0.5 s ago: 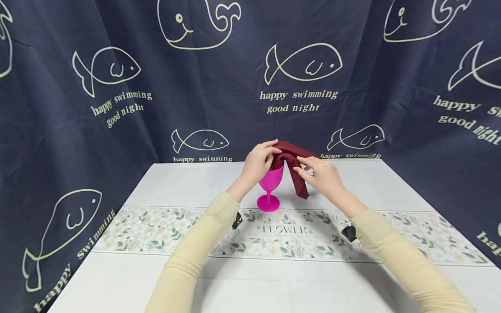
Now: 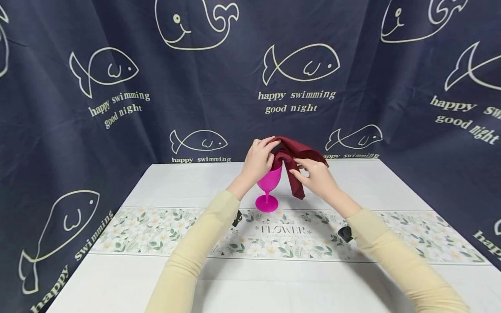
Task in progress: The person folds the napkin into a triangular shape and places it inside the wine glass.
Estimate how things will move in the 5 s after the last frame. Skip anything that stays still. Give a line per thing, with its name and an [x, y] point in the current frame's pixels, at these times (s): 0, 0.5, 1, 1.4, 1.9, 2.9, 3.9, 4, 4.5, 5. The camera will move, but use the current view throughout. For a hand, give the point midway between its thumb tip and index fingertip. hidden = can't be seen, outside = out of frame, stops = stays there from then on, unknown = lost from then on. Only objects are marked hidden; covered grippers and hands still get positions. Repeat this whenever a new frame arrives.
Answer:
dark red cloth napkin: [288, 153] [288, 153] [287, 153] [279, 121] [256, 133] [257, 154] [254, 154] stops
left hand: [280, 146] [275, 145] [280, 146] [271, 137] [261, 135] [256, 138] [249, 137] [249, 136] [244, 137] [236, 138]

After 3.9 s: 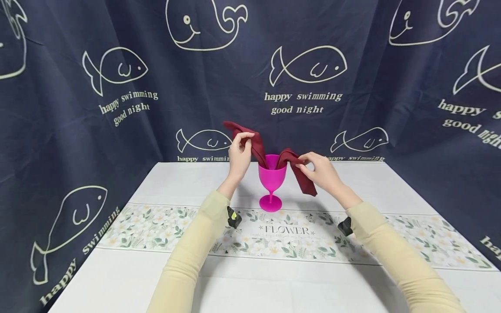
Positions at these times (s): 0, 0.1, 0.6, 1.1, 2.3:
left hand: [256, 137] [255, 136] [251, 137] [242, 138] [238, 156]

